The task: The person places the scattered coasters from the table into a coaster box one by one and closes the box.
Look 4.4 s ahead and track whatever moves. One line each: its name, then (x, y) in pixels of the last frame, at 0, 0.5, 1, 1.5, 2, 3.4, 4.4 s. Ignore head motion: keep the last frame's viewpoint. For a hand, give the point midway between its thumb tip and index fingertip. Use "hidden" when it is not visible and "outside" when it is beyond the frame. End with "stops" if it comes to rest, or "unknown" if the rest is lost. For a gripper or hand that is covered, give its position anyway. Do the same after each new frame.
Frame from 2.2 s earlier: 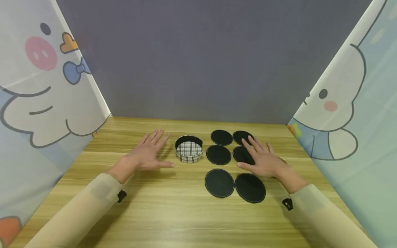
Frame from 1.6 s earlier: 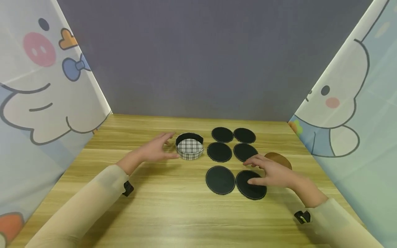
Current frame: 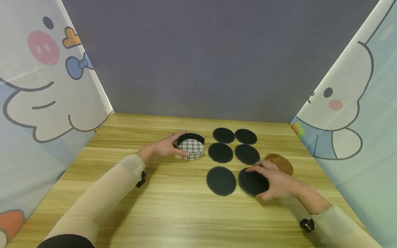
black round coaster: (254, 183) (239, 161) (215, 149) (203, 142) (195, 142) (190, 142) (190, 146)
right hand: (254, 188) (237, 165) (213, 151) (200, 144) (192, 144) (187, 145) (215, 168)

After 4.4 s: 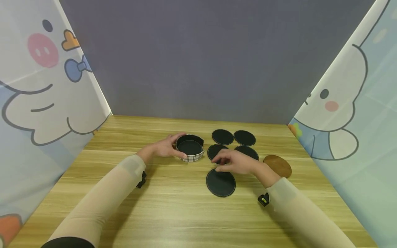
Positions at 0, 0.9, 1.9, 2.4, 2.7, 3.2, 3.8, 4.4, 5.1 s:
black round coaster: (221, 183) (219, 189) (219, 188) (220, 173) (220, 158) (212, 148) (198, 144) (190, 144) (190, 144)
right hand: (214, 170) (219, 190) (218, 195) (218, 178) (217, 164) (209, 151) (194, 146) (187, 146) (187, 147)

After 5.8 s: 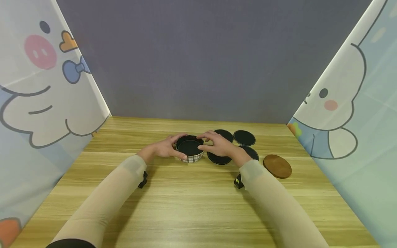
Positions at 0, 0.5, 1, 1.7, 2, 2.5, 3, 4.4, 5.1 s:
black round coaster: (219, 157) (219, 157) (221, 155) (219, 164) (218, 164) (219, 164) (219, 166) (204, 146) (190, 145)
right hand: (197, 144) (220, 148) (222, 155) (222, 166) (223, 168) (215, 170) (216, 171) (200, 149) (186, 148)

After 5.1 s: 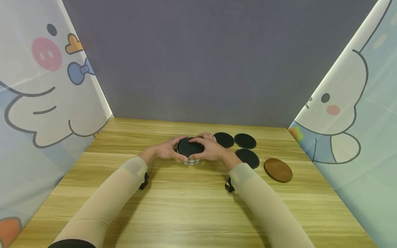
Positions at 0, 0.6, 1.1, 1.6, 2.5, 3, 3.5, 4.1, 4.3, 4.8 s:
black round coaster: (247, 158) (247, 158) (247, 158) (247, 158) (247, 158) (248, 159) (240, 166) (232, 171) stops
right hand: (188, 150) (188, 150) (188, 151) (204, 150) (250, 156) (249, 160) (241, 167) (235, 171) (233, 171) (229, 178)

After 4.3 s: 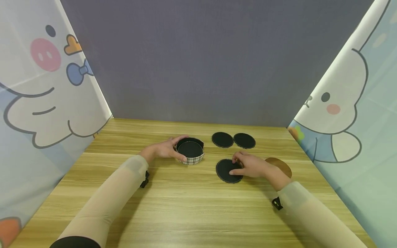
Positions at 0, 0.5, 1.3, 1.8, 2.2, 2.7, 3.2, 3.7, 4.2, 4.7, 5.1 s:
black round coaster: (230, 171) (229, 171) (225, 160) (212, 151) (199, 148) (190, 146) stops
right hand: (232, 171) (228, 178) (222, 165) (209, 154) (195, 150) (186, 150) (185, 150) (185, 150) (186, 151) (202, 147) (223, 147)

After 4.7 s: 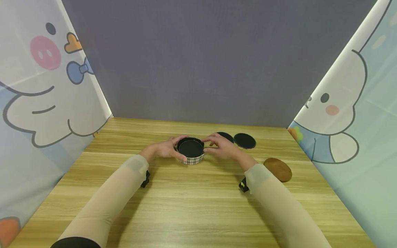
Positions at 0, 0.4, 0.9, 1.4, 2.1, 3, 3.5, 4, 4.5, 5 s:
black round coaster: (226, 137) (226, 137) (223, 140) (221, 140) (222, 151) (227, 160) (227, 162) (226, 154) (213, 149) (198, 147)
right hand: (202, 147) (224, 147) (225, 142) (220, 139) (220, 152) (224, 163) (224, 167) (222, 158) (209, 152) (194, 150)

